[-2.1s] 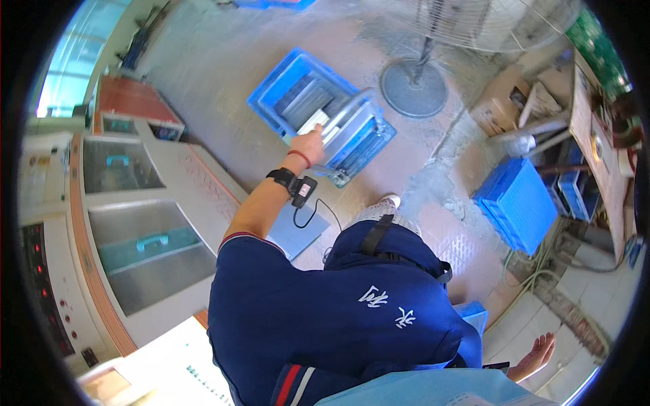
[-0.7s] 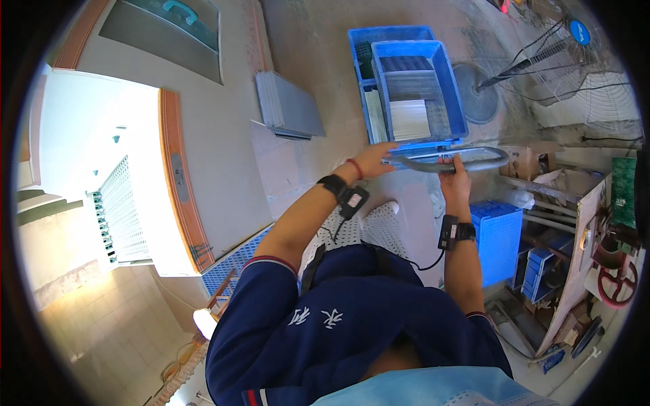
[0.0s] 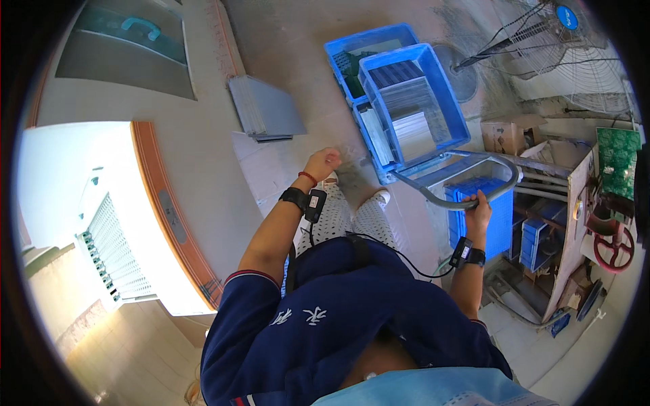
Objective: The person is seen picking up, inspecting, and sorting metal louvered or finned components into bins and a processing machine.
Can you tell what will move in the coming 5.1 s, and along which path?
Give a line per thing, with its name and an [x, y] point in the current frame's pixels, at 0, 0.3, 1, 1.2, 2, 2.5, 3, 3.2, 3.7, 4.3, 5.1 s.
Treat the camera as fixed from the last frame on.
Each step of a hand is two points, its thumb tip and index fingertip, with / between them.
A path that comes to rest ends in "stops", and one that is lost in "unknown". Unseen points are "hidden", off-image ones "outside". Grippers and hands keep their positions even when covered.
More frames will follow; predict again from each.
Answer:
stack of dark slotted metal sheets: [394, 75] [394, 75] [394, 75] [394, 75] [400, 70] [398, 57] [407, 63] [403, 62] [405, 65] [413, 23] [261, 84]
left hand: [339, 163]/[336, 155] [332, 158]/[332, 155] [292, 143]/[292, 142] [286, 153]/[286, 153] [306, 154]/[305, 155] [308, 156]/[308, 158] [315, 154]/[315, 156] [313, 155]/[313, 156] [312, 144]/[312, 144] [369, 102]/[364, 99] [310, 123]/[290, 120]
right hand: [479, 191]/[477, 195] [496, 189]/[510, 190] [438, 115]/[436, 120] [437, 112]/[438, 120] [429, 101]/[439, 115] [430, 93]/[434, 105] [430, 107]/[424, 109] [413, 100]/[414, 105] [414, 105]/[421, 111] [448, 103]/[450, 103] [357, 34]/[336, 35]

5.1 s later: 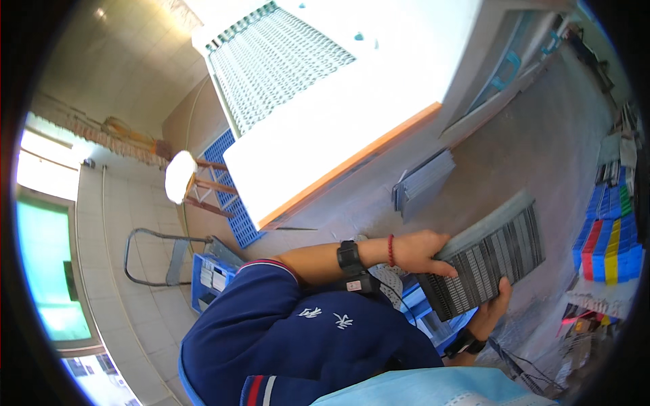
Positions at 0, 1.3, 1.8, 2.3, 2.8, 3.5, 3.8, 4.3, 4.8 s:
stack of dark slotted metal sheets: [482, 262] [264, 123] [233, 108] [217, 106] [225, 106] [227, 109] [266, 134] [312, 157] [312, 157]
stack of long silver sheets with dark bands: [450, 301] [450, 301] [450, 301] [447, 300] [451, 304] [448, 316] [459, 328] [490, 251] [311, 114]
left hand: [451, 279]/[444, 254] [223, 147]/[224, 135] [220, 123]/[223, 119] [196, 131]/[203, 135] [207, 123]/[218, 136] [166, 138]/[188, 150] [186, 166]/[210, 173] [198, 191]/[238, 187] [246, 224]/[242, 171]
right hand: [505, 280]/[501, 260] [482, 223]/[474, 218] [439, 322]/[427, 326] [439, 316]/[429, 321] [447, 309]/[437, 320] [444, 320]/[438, 323] [441, 343]/[456, 337] [510, 274]/[518, 256] [298, 87]/[296, 86]

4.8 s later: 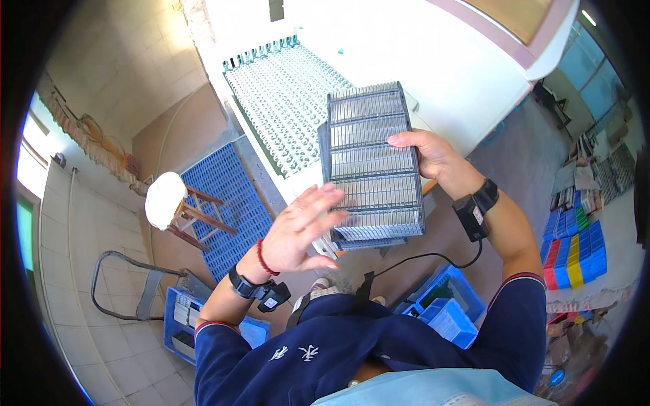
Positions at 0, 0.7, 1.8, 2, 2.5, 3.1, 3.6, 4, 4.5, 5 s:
thick stack of small silver finned sheets: [418, 345] [418, 345] [418, 345] [414, 344] [414, 344] [419, 340] [431, 347] [455, 337] [414, 320] [388, 307]
stack of small silver finned sheets: hidden hidden [415, 351] [415, 351] [415, 351] [415, 351] [415, 351] [415, 351] [415, 351] [393, 357]
left hand: [339, 266]/[344, 213] [324, 258]/[335, 207] [316, 289]/[325, 270] [315, 295]/[323, 279] [323, 294]/[332, 281] [331, 297]/[334, 290] [374, 294]/[379, 289] [427, 321]/[436, 304] [399, 312]/[394, 311] [382, 295]/[378, 296]
right hand: [394, 140]/[378, 136] [497, 156]/[480, 162] [416, 353]/[410, 357] [415, 350]/[410, 359] [415, 347]/[410, 352] [418, 346]/[412, 349] [425, 357]/[424, 361] [445, 351]/[447, 351] [414, 328]/[411, 320] [401, 358]/[395, 368]

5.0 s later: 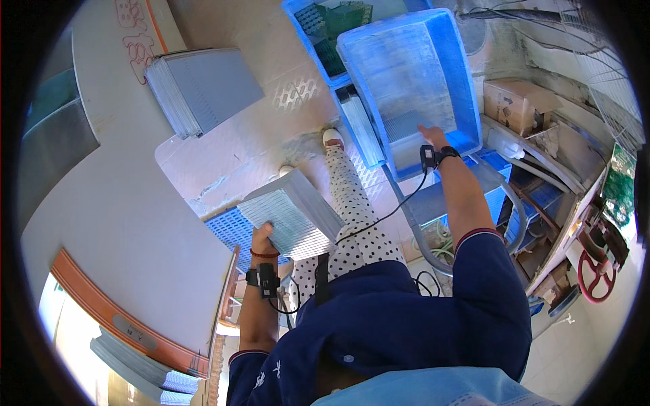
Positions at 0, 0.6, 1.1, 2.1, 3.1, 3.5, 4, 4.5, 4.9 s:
thick stack of small silver finned sheets: [291, 215] [295, 216] [291, 216] [296, 270] [281, 343] [278, 367] [216, 372] [140, 362] [81, 317]
stack of small silver finned sheets: [408, 135] [402, 131] [409, 130] [430, 118] [243, 327] [220, 351] [166, 353] [120, 330] [110, 326]
left hand: [269, 226]/[277, 204] [274, 226]/[282, 203] [272, 227]/[278, 204] [285, 284]/[284, 246] [291, 355]/[283, 345] [292, 378]/[282, 369] [227, 383]/[219, 373] [145, 374]/[138, 365] [83, 332]/[80, 323]
right hand: [416, 126]/[427, 134] [414, 118]/[425, 129] [405, 126]/[401, 139] [439, 120]/[434, 115] [241, 321]/[241, 312] [216, 346]/[217, 337] [163, 351]/[162, 343] [120, 336]/[114, 319] [116, 339]/[107, 317]

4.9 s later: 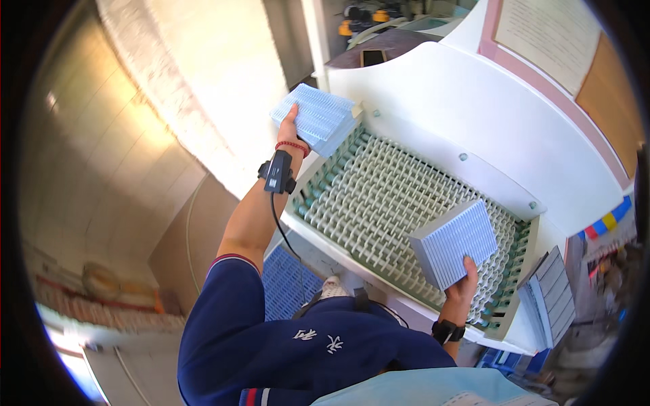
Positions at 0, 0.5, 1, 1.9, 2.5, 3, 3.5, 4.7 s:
thick stack of small silver finned sheets: [316, 119] [336, 104] [352, 121] stops
stack of small silver finned sheets: [455, 245] [447, 271] [428, 229] [326, 102] [338, 92] stops
left hand: [297, 104]/[304, 104] [324, 87]/[333, 91] [348, 146]/[356, 150] [308, 91]/[320, 92] [313, 104]/[321, 77] [379, 158]/[387, 170] [442, 250]/[440, 260] [497, 322]/[493, 327]
right hand: [469, 259]/[462, 243] [451, 286]/[452, 270] [437, 245]/[432, 231] [470, 269]/[458, 259] [486, 320]/[480, 312] outside outside [519, 368]/[512, 366]

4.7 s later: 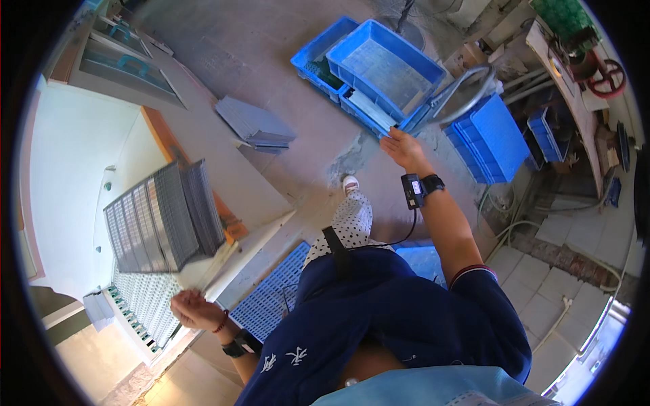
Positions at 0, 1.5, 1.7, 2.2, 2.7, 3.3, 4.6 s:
thin stack of small silver finned sheets: hidden [407, 119] [424, 110] [390, 80] [326, 25] [263, 367] [115, 363]
left hand: [173, 302]/[184, 299] outside [237, 384]/[240, 391] [222, 304]/[217, 298] [238, 326]/[237, 320] [280, 390]/[268, 373] [123, 374]/[120, 368]
right hand: [392, 128]/[388, 132] [400, 124]/[403, 128] [417, 120]/[418, 120] [395, 84]/[391, 85] [363, 36]/[340, 33] [258, 355]/[253, 348] [131, 323]/[135, 326]

